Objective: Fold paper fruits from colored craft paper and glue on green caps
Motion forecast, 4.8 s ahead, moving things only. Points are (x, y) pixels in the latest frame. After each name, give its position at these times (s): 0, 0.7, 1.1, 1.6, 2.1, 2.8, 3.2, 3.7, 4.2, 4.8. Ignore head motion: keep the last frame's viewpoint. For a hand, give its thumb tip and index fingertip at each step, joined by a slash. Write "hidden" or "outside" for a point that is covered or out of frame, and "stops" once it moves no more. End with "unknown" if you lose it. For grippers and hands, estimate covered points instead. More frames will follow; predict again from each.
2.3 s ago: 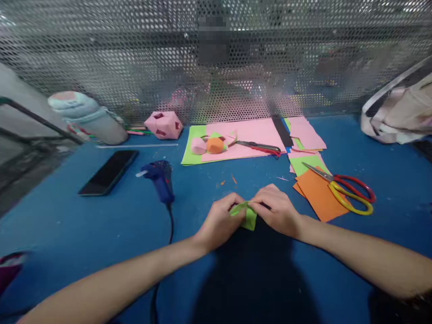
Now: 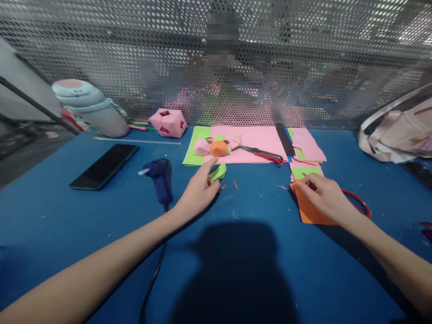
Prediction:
orange paper sheet: (312, 207) (311, 198) (306, 193) (247, 205) (249, 203) (248, 199) (244, 200) (249, 200) stops
left hand: (217, 181)/(218, 158) (233, 208)/(245, 199) (245, 211)/(251, 205) (246, 210)/(254, 197) (252, 219)/(257, 208) (235, 201)/(240, 187) (243, 212)/(245, 190) (238, 248)/(245, 220) unknown
right hand: (300, 183)/(304, 190) (321, 222)/(312, 216) (322, 200)/(316, 201) (262, 218)/(261, 192) (261, 210)/(265, 213) (267, 207)/(261, 194) (249, 204)/(244, 185) (258, 245)/(247, 217) (256, 247)/(250, 221) (254, 240)/(255, 224)

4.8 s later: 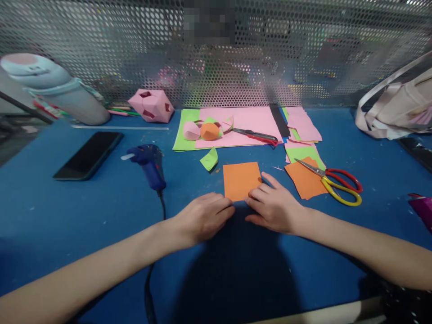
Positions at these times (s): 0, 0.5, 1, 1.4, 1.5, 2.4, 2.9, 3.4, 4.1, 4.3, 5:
left hand: (228, 214)/(233, 216) (238, 177)/(242, 168) (239, 176)/(242, 163) (239, 177)/(242, 162) (239, 177)/(242, 162) (241, 181)/(242, 166) (240, 210)/(244, 186) (239, 187)/(237, 187) (228, 185)/(236, 185) (227, 181)/(233, 170) (230, 162)/(233, 151)
right hand: (249, 218)/(250, 203) (264, 173)/(262, 172) (256, 169)/(253, 161) (258, 165)/(252, 161) (258, 165)/(251, 161) (255, 171)/(250, 169) (262, 195)/(254, 180) (262, 193)/(259, 188) (252, 176)/(247, 164) (253, 177)/(250, 165) (249, 161)/(250, 161)

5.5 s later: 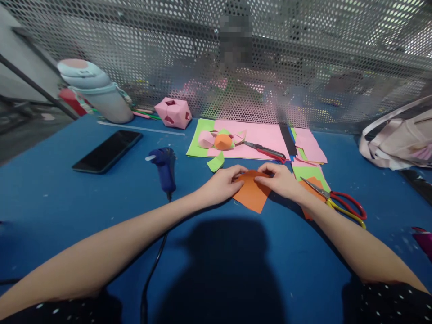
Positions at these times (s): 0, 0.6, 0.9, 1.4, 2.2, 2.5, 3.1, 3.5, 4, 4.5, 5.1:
orange paper sheet: (252, 190) (254, 191) (253, 189) (254, 189) (250, 192) (251, 191) (253, 194) (249, 196) stops
left hand: (244, 183)/(250, 175) (240, 180)/(246, 179) (239, 177)/(243, 174) (243, 176)/(241, 171) (240, 176)/(242, 172) (239, 177)/(240, 172) (238, 179)/(241, 173) (241, 177)/(242, 175) (241, 175)/(242, 172) (238, 176)/(244, 176) (236, 178)/(244, 179)
right hand: (258, 178)/(258, 177) (267, 184)/(262, 185) (266, 188)/(259, 187) (266, 190)/(255, 184) (261, 197)/(254, 196) (263, 195)/(256, 192) (268, 190)/(260, 191) (260, 204)/(249, 197) (256, 204)/(247, 195) (255, 204)/(250, 202) (254, 209)/(249, 205)

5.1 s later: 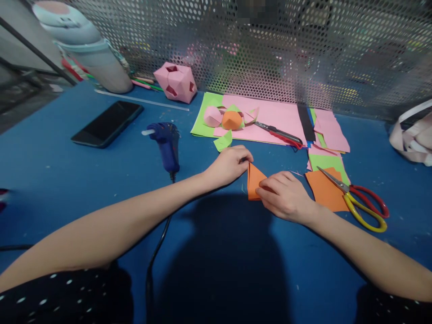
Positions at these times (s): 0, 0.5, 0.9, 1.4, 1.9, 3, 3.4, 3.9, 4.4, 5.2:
orange paper sheet: (256, 184) (255, 183) (255, 183) (255, 183) (263, 176) (262, 178) (262, 178) (260, 177) (259, 186) (259, 186)
left hand: (245, 161)/(254, 164) (245, 162)/(254, 164) (245, 162)/(254, 164) (245, 162)/(254, 164) (258, 189)/(262, 185) (256, 191)/(260, 183) (256, 191)/(258, 183) (255, 191)/(255, 186) (251, 179)/(251, 176) (251, 189)/(252, 173)
right hand: (264, 197)/(258, 192) (264, 198)/(257, 193) (263, 198)/(257, 193) (262, 201)/(258, 194) (257, 221)/(263, 203) (257, 221)/(264, 205) (257, 219)/(264, 204) (257, 221)/(264, 205) (259, 220)/(260, 199) (260, 212)/(267, 193)

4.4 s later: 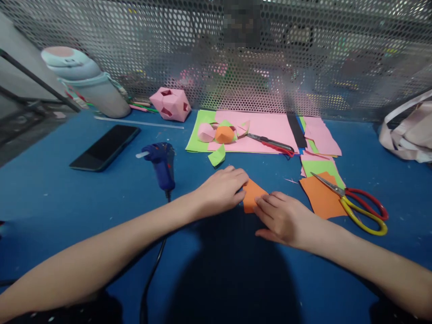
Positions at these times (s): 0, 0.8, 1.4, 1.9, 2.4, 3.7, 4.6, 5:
left hand: (245, 191)/(245, 188) (246, 201)/(246, 184) (246, 201)/(247, 189) (247, 202)/(249, 190) (247, 188)/(253, 185) (249, 162)/(254, 161) (245, 163)/(249, 167) (253, 169)/(257, 177)
right hand: (256, 233)/(256, 211) (256, 225)/(263, 203) unknown

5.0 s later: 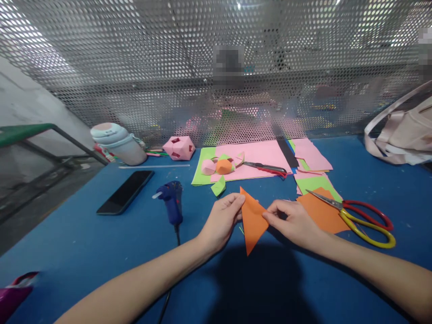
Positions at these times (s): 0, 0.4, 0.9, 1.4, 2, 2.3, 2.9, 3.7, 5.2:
orange paper sheet: (253, 219) (254, 216) (255, 215) (257, 210) (264, 197) (258, 215) (256, 220) (259, 212) (251, 208)
left hand: (247, 196)/(252, 202) (252, 201)/(253, 204) (257, 208)/(258, 207) (263, 218)/(264, 222) (270, 252)/(267, 234) (255, 205)/(261, 205) (241, 191)/(243, 195) (257, 214)/(255, 219) (254, 208)/(253, 209)
right hand: (266, 214)/(270, 223) (267, 210)/(272, 218) (267, 208)/(271, 215) (269, 203)/(272, 209) (276, 191)/(280, 197) (269, 208)/(272, 212) (268, 213)/(271, 218) (271, 205)/(275, 211) (293, 186)/(293, 192)

